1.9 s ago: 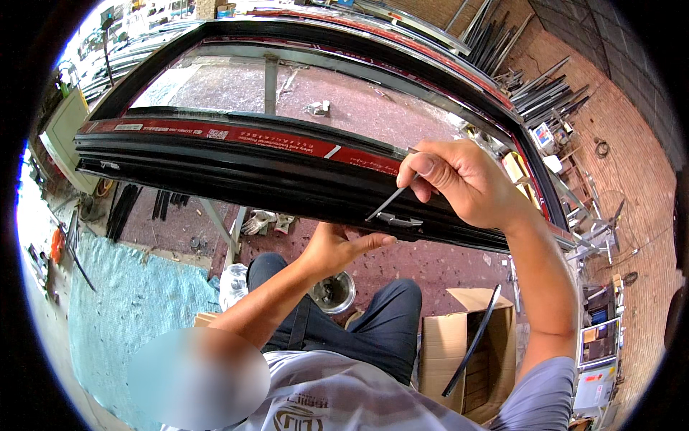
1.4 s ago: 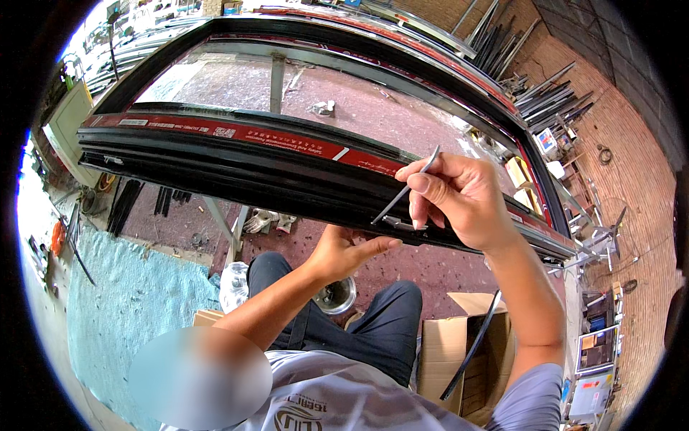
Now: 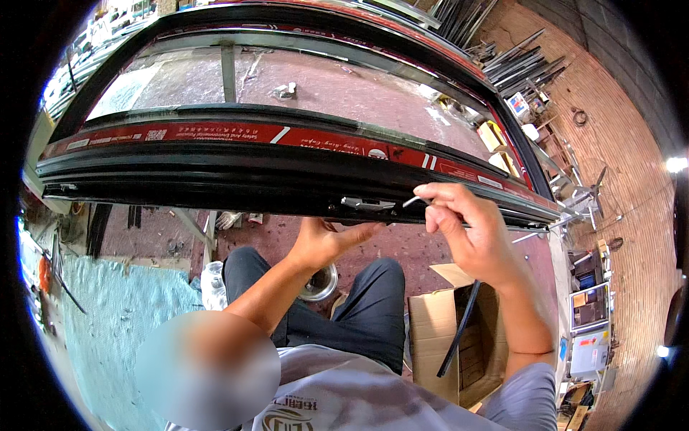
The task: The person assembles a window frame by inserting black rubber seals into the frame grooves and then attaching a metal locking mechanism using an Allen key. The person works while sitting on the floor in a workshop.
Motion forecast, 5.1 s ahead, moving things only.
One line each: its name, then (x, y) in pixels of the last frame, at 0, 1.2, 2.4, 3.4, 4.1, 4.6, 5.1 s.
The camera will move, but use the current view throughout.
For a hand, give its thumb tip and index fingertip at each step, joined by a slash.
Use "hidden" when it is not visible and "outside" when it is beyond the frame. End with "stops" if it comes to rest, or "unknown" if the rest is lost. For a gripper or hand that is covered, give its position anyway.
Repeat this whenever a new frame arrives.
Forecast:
silver L-shaped Allen key: (428, 200) (406, 210) (402, 207) (396, 214) (398, 223) (416, 248) (429, 223)
left hand: (377, 229)/(370, 202) (379, 230)/(373, 204) (379, 228)/(374, 204) (373, 226)/(359, 201) (397, 244)/(398, 238) (424, 260)/(428, 259) (389, 255)/(397, 246)
right hand: (434, 211)/(422, 192) (408, 218)/(417, 213) (412, 215)/(412, 208) (406, 222)/(412, 219) (406, 225)/(412, 218) (434, 274)/(441, 260) (458, 248)/(458, 236)

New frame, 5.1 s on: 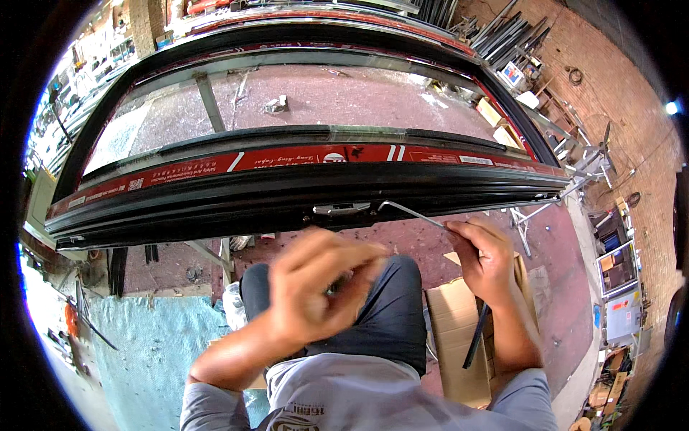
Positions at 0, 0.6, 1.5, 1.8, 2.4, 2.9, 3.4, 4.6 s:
silver L-shaped Allen key: (418, 215) (414, 207) (414, 221) (415, 210) (417, 205) (421, 223) (414, 233) (409, 224)
left hand: (367, 258)/(373, 248) (278, 167)/(265, 130) (288, 164)/(265, 135) (286, 168)/(269, 132) (332, 227)/(387, 200) (333, 224)/(382, 202) (333, 224)/(379, 204) (328, 232)/(400, 173)
right hand: (454, 237)/(451, 225) (455, 221)/(445, 206) (449, 254)/(443, 232) (465, 223)/(438, 199) (456, 217)/(433, 194) (459, 244)/(445, 223) (441, 267)/(433, 246) (443, 250)/(433, 235)

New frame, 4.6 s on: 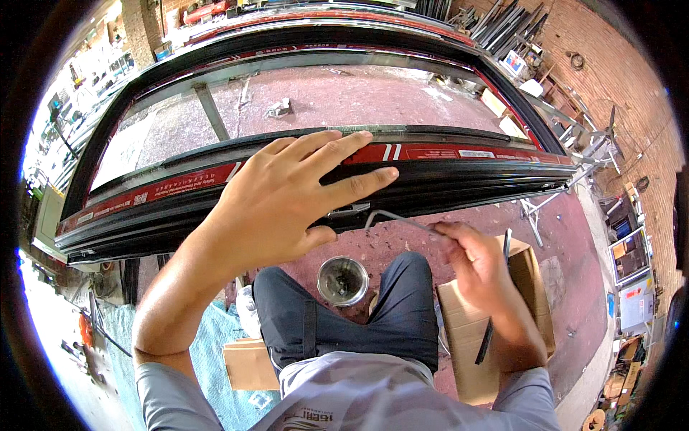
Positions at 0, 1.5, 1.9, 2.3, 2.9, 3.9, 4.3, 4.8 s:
silver L-shaped Allen key: (411, 222) (409, 237) (411, 241) (378, 252) (341, 251) (445, 228) (449, 216) (460, 232)
left hand: (328, 235)/(395, 172) (337, 234)/(380, 202) (338, 233)/(386, 206) (336, 241)/(407, 153) (346, 235)/(387, 140) (358, 228)/(388, 141) (363, 225)/(387, 142) (312, 237)/(294, 160)
right hand: (447, 246)/(436, 232) (435, 272)/(432, 255) (428, 267)/(418, 251) (390, 281)/(359, 286) (312, 281)/(290, 286) (455, 249)/(447, 243) (454, 246)/(441, 240) (460, 263)/(448, 256)

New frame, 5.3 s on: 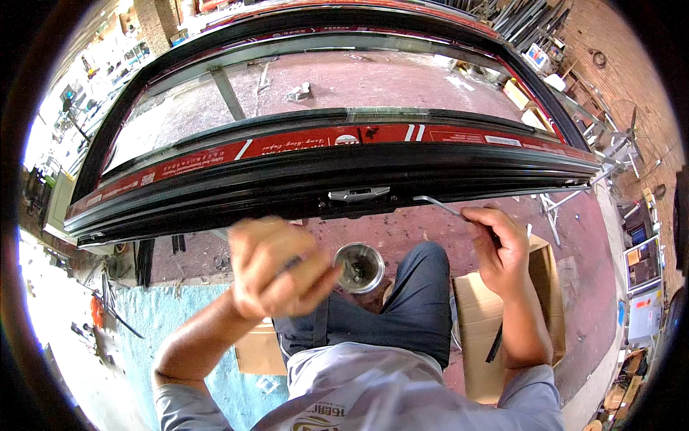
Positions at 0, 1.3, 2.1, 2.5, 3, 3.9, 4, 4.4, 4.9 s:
silver L-shaped Allen key: (450, 210) (431, 234) (377, 242) (440, 193) (429, 199) (427, 217) (427, 219) (391, 236) (361, 238)
left hand: (334, 267)/(324, 246) (382, 216)/(370, 195) (380, 215)/(366, 196) (356, 218)/(345, 194) (356, 218)/(345, 196) (357, 216)/(349, 201) (356, 216)/(348, 201) (360, 216)/(347, 198) (352, 216)/(340, 197)
right hand: (469, 222)/(467, 211) (450, 254)/(419, 256) (363, 271)/(339, 273) (473, 213)/(459, 193) (470, 207)/(447, 189) (449, 252)/(439, 224) (452, 243)/(433, 240) (395, 265)/(371, 278) (343, 255)/(323, 274)

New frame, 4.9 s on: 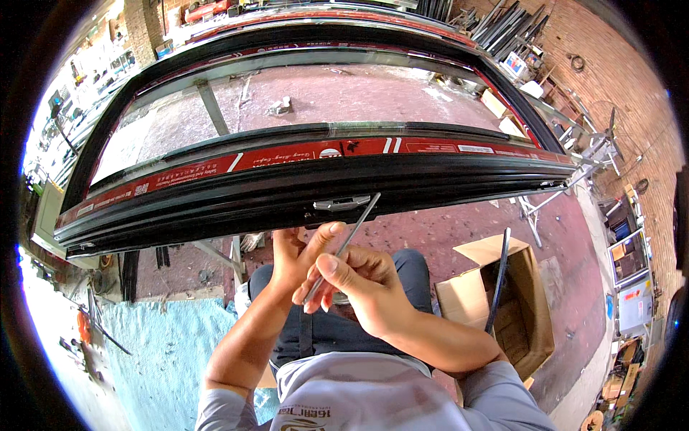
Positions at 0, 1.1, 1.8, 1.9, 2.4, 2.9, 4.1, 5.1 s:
silver L-shaped Allen key: (344, 245) (406, 201) (404, 206) (405, 219) (416, 234) (398, 245) (432, 239) (378, 207)
left hand: (335, 225)/(323, 208) (340, 230)/(330, 204) (346, 228)/(339, 195) (351, 228)/(344, 196) (352, 230)/(348, 200) (349, 228)/(343, 201) (357, 227)/(352, 204) (360, 226)/(356, 208)
right hand: (329, 261)/(310, 280) (445, 215)/(417, 193) (438, 230)/(416, 201) (431, 250)/(418, 218) (447, 247)/(402, 241) (422, 258)/(380, 252) (440, 268)/(424, 265) (411, 225)/(391, 205)

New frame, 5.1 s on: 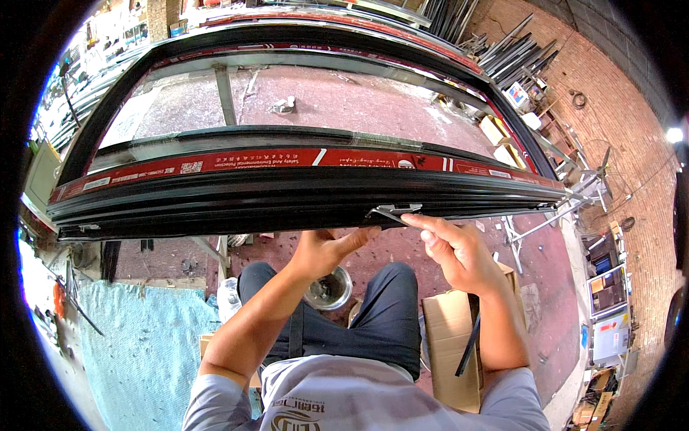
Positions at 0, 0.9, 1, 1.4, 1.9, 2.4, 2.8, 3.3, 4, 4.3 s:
silver L-shaped Allen key: (396, 218) (392, 225) (391, 227) (381, 260) (326, 247) (393, 221) (393, 218) (391, 244) (335, 246) (337, 257)
left hand: (372, 234)/(371, 216) (380, 236)/(376, 217) (379, 236)/(376, 218) (373, 240)/(368, 222) (370, 239)/(368, 224) (380, 233)/(375, 211) (382, 235)/(376, 214) (378, 234)/(374, 215) (370, 251)/(359, 228) (381, 235)/(374, 217)
right hand: (425, 239)/(409, 218) (417, 265)/(405, 225) (414, 267)/(403, 229) (389, 270)/(366, 266) (314, 255)/(291, 258) (424, 244)/(407, 218) (424, 242)/(405, 214) (401, 274)/(393, 239) (310, 263)/(274, 276) (372, 300)/(355, 267)

